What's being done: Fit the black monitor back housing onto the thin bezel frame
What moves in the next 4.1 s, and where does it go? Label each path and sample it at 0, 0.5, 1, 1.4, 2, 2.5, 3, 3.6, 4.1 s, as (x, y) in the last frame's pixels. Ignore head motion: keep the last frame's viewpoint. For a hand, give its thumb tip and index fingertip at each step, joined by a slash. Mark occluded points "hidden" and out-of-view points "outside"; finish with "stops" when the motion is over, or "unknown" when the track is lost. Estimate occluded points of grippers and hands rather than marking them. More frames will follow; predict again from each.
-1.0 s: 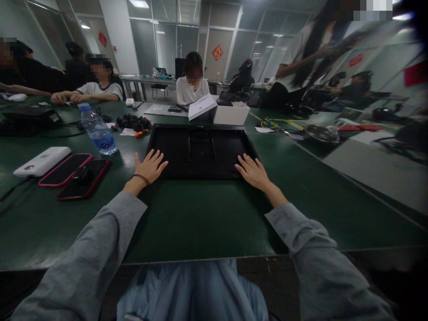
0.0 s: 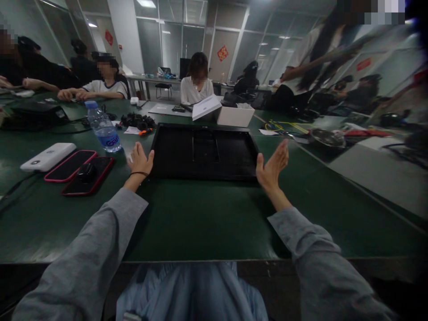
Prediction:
left hand: (152, 152)/(140, 142) (171, 162)/(172, 149) (156, 154)/(140, 143) (171, 160)/(162, 139) (161, 152)/(145, 138) (168, 138)/(157, 129) (197, 139)/(195, 128) (183, 167)/(184, 157) (154, 158)/(149, 145)
right hand: (260, 157)/(285, 141) (256, 159)/(273, 150) (239, 164)/(248, 147) (265, 156)/(287, 145) (244, 161)/(258, 145) (241, 140)/(251, 130) (203, 141)/(205, 129) (223, 170)/(218, 161) (257, 164)/(258, 155)

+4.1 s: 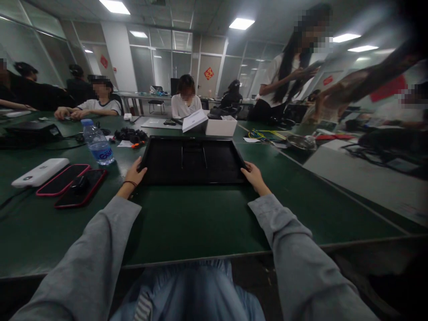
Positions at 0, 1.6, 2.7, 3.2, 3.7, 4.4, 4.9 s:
black monitor back housing: (193, 161) hidden (282, 159) (278, 161) stops
thin black bezel frame: (193, 160) hidden (282, 156) (281, 134) (227, 134) (195, 143) (201, 142)
left hand: (146, 168)/(141, 157) (142, 166)/(141, 165) (144, 166)/(143, 166) (144, 167)/(143, 166) (141, 162)/(137, 158) (140, 156)/(137, 165) (147, 157)/(140, 168)

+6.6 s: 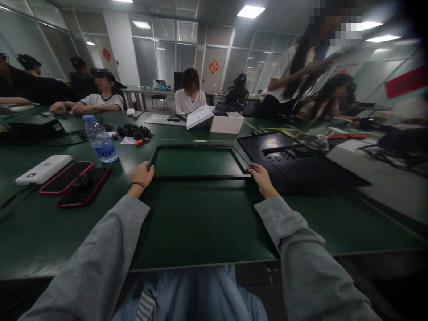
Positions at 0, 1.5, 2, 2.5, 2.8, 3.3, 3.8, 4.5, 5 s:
black monitor back housing: (291, 162) (292, 162) (244, 158) (202, 156) stops
thin black bezel frame: (199, 161) (202, 151) (203, 147) (203, 149) (203, 150) (202, 157) stops
left hand: (152, 166)/(150, 162) (170, 170)/(164, 169) (167, 167)/(162, 165) (169, 170)/(163, 167) (170, 171)/(165, 168) (170, 178)/(164, 175) (170, 177)/(165, 173) (152, 167)/(149, 160) (152, 167)/(149, 164)
right hand: (249, 170)/(249, 164) (303, 192)/(331, 191) unknown

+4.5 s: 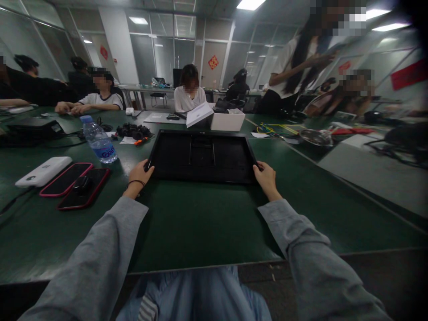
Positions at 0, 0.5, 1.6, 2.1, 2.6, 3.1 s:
left hand: (152, 167)/(149, 160) (152, 167)/(149, 164) (159, 164)/(153, 152) (169, 170)/(165, 156) (150, 162)/(142, 152) (146, 163)/(139, 159)
right hand: (254, 166)/(255, 162) (254, 166)/(255, 159) (250, 164)/(251, 154) (236, 166)/(243, 151) (249, 169)/(249, 161) (240, 163)/(241, 156)

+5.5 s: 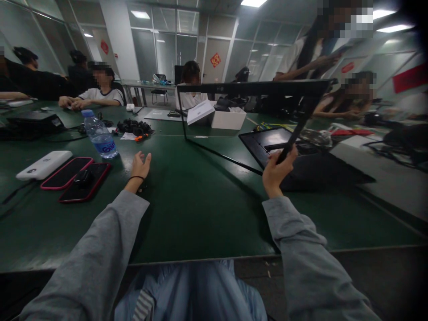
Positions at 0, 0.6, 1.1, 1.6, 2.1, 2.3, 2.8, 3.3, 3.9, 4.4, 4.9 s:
black monitor back housing: (294, 158) (294, 158) (294, 158) (294, 158) (294, 158) (294, 158) (294, 158) (284, 157) (271, 155) (206, 155) (206, 153)
thin black bezel frame: (246, 123) (208, 136) (199, 155) (200, 160) (200, 161) (200, 161) (202, 159) (201, 153) (206, 140) (206, 133) (205, 144)
left hand: (149, 156)/(141, 151) (150, 155)/(150, 151) unknown
right hand: (278, 153)/(286, 144) (259, 157)/(266, 153) (250, 167)/(251, 161) (251, 168)/(249, 162) (251, 169)/(251, 161) (253, 168)/(252, 161) (273, 166)/(271, 158) unknown

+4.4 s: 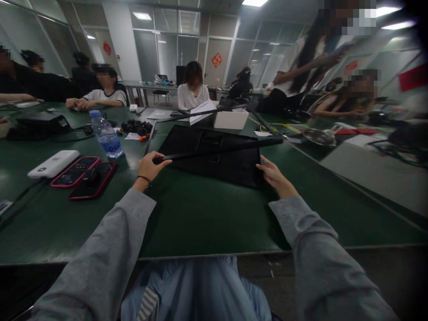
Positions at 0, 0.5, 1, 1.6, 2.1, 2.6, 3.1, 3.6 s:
thin black bezel frame: (209, 133) (209, 144) (209, 152) (210, 153) (204, 154) (205, 154) (205, 154) (204, 157)
left hand: (169, 161)/(163, 159) (174, 166)/(169, 163) (176, 172)/(172, 169) (159, 162)/(156, 155) (155, 161)/(152, 159) (155, 160)/(151, 159) (155, 160)/(151, 158) (151, 161)/(148, 160)
right hand: (256, 163)/(256, 155) (261, 154)/(263, 152) (261, 163)/(262, 158) (261, 165)/(261, 160) (255, 164)/(255, 158) (273, 151)/(293, 133) (259, 157)/(270, 150) (256, 160)/(258, 154)

